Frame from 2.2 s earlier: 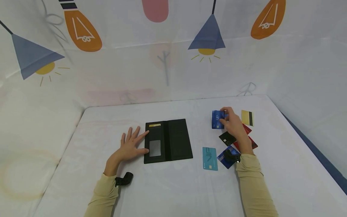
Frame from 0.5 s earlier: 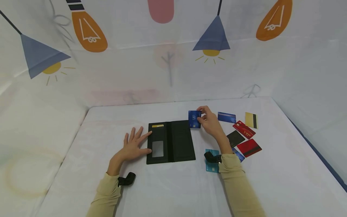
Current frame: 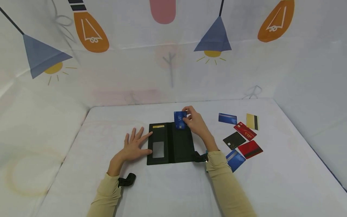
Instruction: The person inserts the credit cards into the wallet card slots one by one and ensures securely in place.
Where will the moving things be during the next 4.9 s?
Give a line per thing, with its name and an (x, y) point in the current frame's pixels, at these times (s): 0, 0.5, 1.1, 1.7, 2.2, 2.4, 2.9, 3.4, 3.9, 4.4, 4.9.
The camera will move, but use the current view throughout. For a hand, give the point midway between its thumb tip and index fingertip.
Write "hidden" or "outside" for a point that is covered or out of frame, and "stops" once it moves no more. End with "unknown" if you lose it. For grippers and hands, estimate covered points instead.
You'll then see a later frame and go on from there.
blue VIP card: (181, 120) (170, 118) (160, 122) (157, 124) (157, 123) (157, 123) (158, 122) (158, 122) (159, 123) (159, 126) (159, 127)
right hand: (184, 115) (172, 113) (162, 117) (158, 119) (158, 118) (159, 118) (160, 118) (160, 118) (160, 119) (160, 123) (159, 127)

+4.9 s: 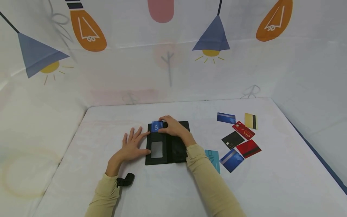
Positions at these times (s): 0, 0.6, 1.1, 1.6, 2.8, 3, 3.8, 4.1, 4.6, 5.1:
right hand: (158, 127) (157, 130) (158, 133) (158, 134) (176, 128) (184, 124) (225, 113) (239, 113) (257, 117) (257, 121)

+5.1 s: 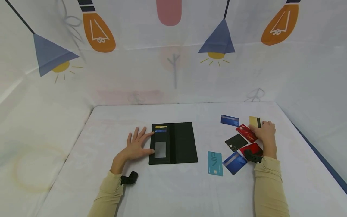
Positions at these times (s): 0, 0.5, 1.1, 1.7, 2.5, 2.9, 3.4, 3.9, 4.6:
gold card with black stripe: (255, 123) (255, 123) (254, 121) (251, 119) (245, 117) (240, 115) (229, 115) (219, 115) (192, 118)
right hand: (261, 124) (262, 125) (262, 121) (261, 114) (253, 112) (246, 110) (235, 109) (222, 110) (195, 114)

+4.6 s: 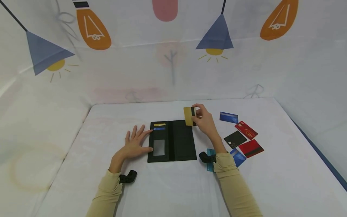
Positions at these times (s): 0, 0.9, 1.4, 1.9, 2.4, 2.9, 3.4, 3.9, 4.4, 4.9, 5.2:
gold card with black stripe: (190, 116) (164, 121) (158, 124) (159, 123) (159, 123) (159, 123) (159, 124) (159, 126) (159, 128) (159, 130) (159, 131)
right hand: (193, 112) (166, 117) (161, 119) (161, 119) (161, 119) (161, 119) (161, 122) (161, 125) (160, 130) (161, 133) (162, 135)

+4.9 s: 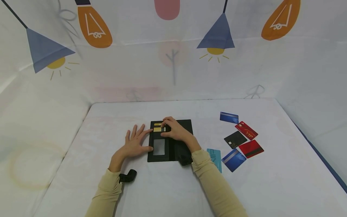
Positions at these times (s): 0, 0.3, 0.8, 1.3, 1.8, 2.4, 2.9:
right hand: (161, 132) (162, 134) (162, 134) (163, 132) (183, 128) (222, 123) unknown

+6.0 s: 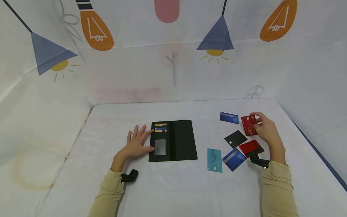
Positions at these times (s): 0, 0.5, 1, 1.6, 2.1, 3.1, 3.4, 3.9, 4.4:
red VIP card: (250, 125) (247, 123) (240, 120) (214, 117) (191, 118) (160, 125) stops
right hand: (257, 120) (255, 117) (247, 114) (219, 112) (195, 113) (162, 121) stops

